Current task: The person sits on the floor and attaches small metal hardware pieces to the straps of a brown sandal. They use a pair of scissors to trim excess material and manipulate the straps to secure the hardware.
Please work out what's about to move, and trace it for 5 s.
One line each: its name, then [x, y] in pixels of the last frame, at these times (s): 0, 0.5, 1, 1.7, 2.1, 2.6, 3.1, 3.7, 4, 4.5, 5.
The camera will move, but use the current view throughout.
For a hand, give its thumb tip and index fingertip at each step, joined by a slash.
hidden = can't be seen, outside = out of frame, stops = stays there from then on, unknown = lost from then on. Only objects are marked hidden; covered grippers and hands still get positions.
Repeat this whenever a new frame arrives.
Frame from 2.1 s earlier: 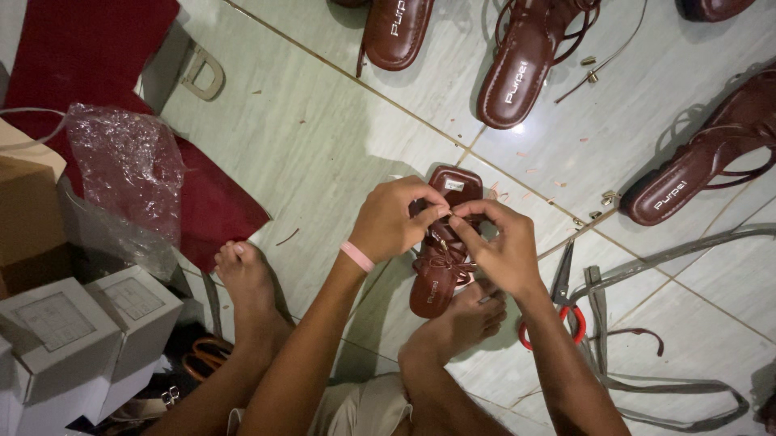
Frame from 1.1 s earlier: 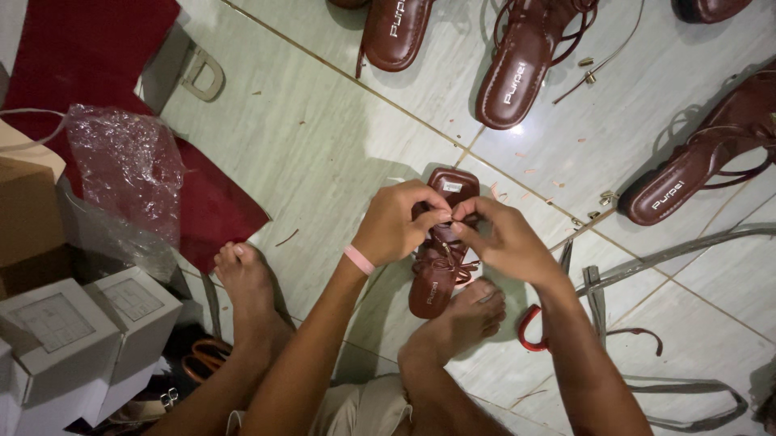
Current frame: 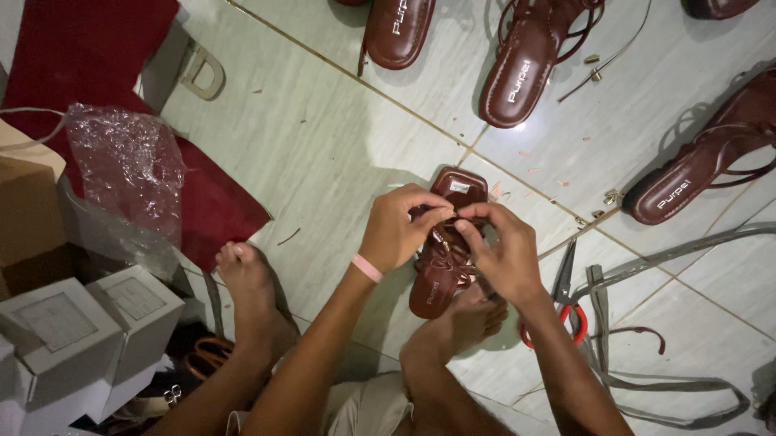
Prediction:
left hand: [448, 213]/[446, 207] [452, 213]/[451, 204] [450, 212]/[454, 193] [449, 214]/[447, 193] [449, 212]/[443, 198] [450, 222]/[451, 214] [442, 225]/[447, 221] stops

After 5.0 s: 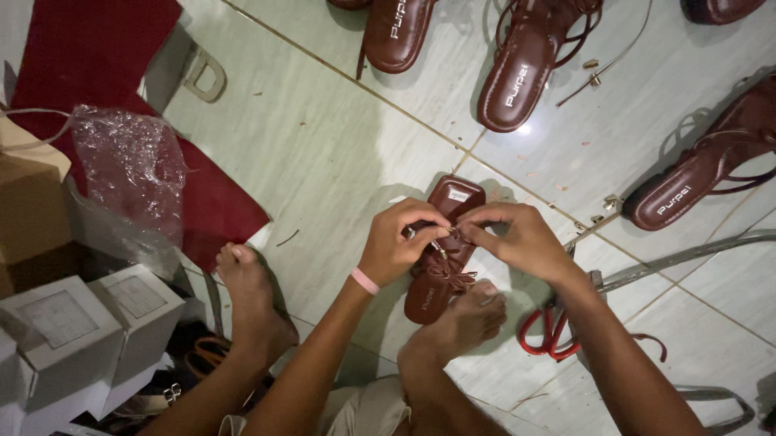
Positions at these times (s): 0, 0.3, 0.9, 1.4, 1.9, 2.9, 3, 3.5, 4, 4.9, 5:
left hand: [442, 231]/[445, 224] [443, 232]/[446, 226] [438, 237]/[445, 231] [439, 231]/[437, 223] [433, 223]/[432, 221] [442, 231]/[442, 227] [441, 232]/[439, 227] [439, 230]/[441, 219] [434, 228]/[439, 222] [453, 243]/[458, 230] [454, 242]/[461, 230]
right hand: [468, 230]/[462, 224] [466, 233]/[460, 231] [461, 235]/[458, 233] [459, 235]/[462, 227] [445, 237]/[453, 230] [453, 236]/[455, 233] [453, 236]/[456, 234] [450, 245]/[457, 229] [451, 244]/[451, 225] [479, 242]/[474, 226] [483, 240]/[476, 222]

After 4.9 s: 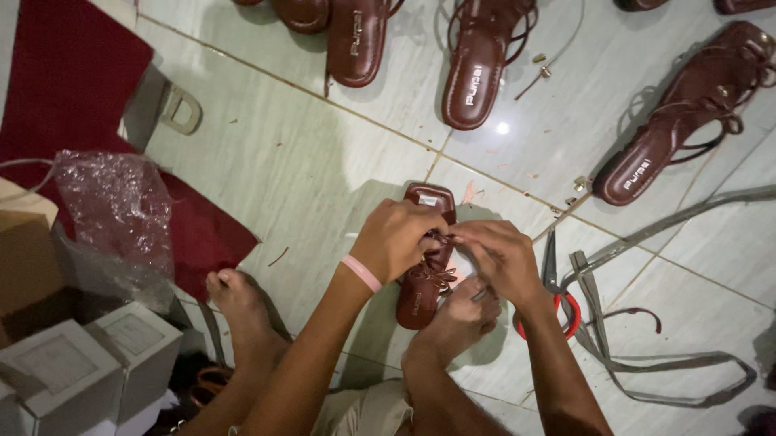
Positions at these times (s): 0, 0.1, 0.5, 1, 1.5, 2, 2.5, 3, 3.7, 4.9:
brown strappy sandal: [426, 262] [427, 263] [426, 263] [419, 267] [418, 266] [421, 270] [418, 271] [414, 271] stops
left hand: [435, 246]/[438, 233] [435, 244]/[441, 232] [430, 242]/[440, 235] [428, 238]/[438, 232] [428, 239]/[438, 233] [438, 242]/[434, 219] [429, 248]/[430, 238] [427, 246]/[429, 236] [433, 243]/[428, 239] [422, 256]/[427, 225]
right hand: [461, 243]/[454, 227] [465, 240]/[455, 224] [455, 235]/[454, 229] [448, 245]/[444, 227] [443, 232]/[441, 230] [442, 236]/[446, 219] [549, 211]/[558, 206] [572, 200]/[583, 204] [546, 201]/[555, 199] [450, 244]/[449, 210]

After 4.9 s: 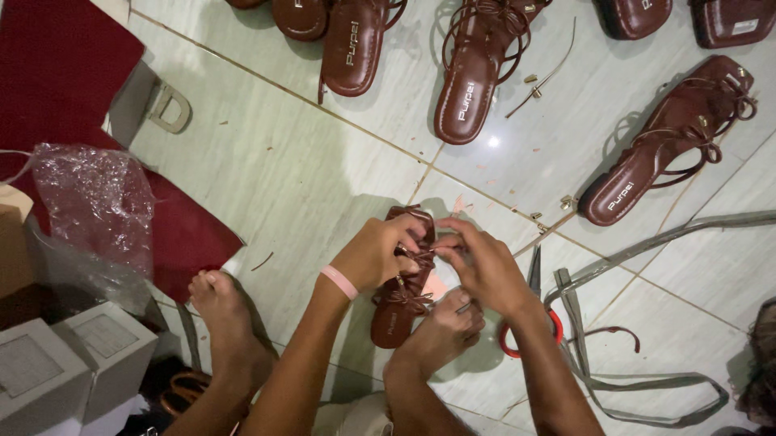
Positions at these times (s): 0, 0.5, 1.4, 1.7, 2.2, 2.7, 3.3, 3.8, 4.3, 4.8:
left hand: [414, 266]/[420, 235] [424, 265]/[428, 221] [426, 265]/[433, 224] [419, 267]/[423, 221] [421, 259]/[428, 221] [415, 262]/[425, 219] [426, 262]/[426, 247] [423, 264]/[425, 248] [428, 263]/[423, 246] [432, 250]/[434, 246]
right hand: [441, 254]/[442, 221] [442, 254]/[436, 222] [437, 262]/[434, 226] [439, 257]/[435, 243] [437, 262]/[430, 248] [438, 251]/[437, 243] [440, 244]/[436, 242] [440, 245]/[433, 246] [437, 249]/[433, 231] [445, 253]/[443, 214]

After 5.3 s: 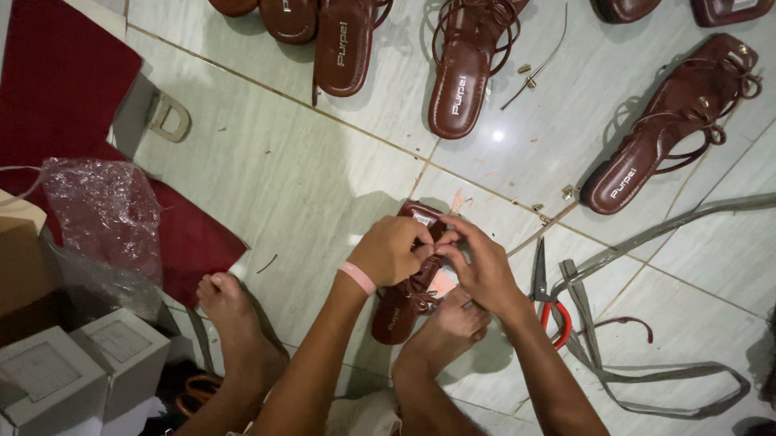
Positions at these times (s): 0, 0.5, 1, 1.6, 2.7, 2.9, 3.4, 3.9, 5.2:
left hand: [430, 250]/[428, 249] [425, 252]/[423, 253] [426, 251]/[419, 249] [420, 257]/[422, 256] [431, 260]/[427, 257] [436, 258]/[431, 251] [444, 257]/[440, 253] [434, 255]/[436, 252] [438, 254]/[439, 245]
right hand: [442, 250]/[443, 216] [440, 258]/[442, 230] [436, 261]/[436, 251] [434, 264]/[432, 254] [440, 260]/[441, 253] [445, 254]/[446, 246] [452, 247]/[454, 244] [454, 253]/[449, 243] [507, 233]/[513, 226]

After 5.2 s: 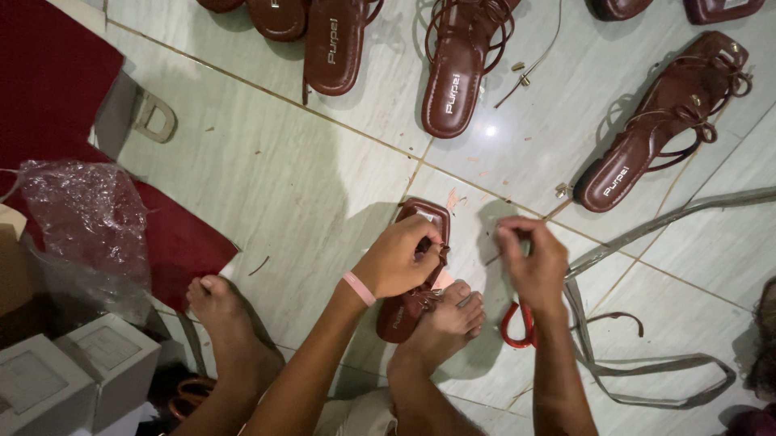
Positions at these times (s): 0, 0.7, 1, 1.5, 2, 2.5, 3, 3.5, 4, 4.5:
left hand: [434, 251]/[435, 242] [438, 255]/[438, 250] [440, 256]/[438, 251] [441, 258]/[441, 251] [443, 258]/[441, 255] [442, 258]/[440, 257] [436, 258]/[439, 259] [429, 254]/[432, 258] [433, 261]/[432, 257] [434, 270]/[430, 268]
right hand: [502, 229]/[508, 222] [454, 257]/[454, 245] [458, 259]/[458, 247] [457, 259]/[458, 250] [456, 259]/[460, 251] [463, 258]/[461, 250] [464, 260]/[458, 256] [457, 260]/[455, 254] [455, 261]/[456, 257] [452, 265]/[451, 261]

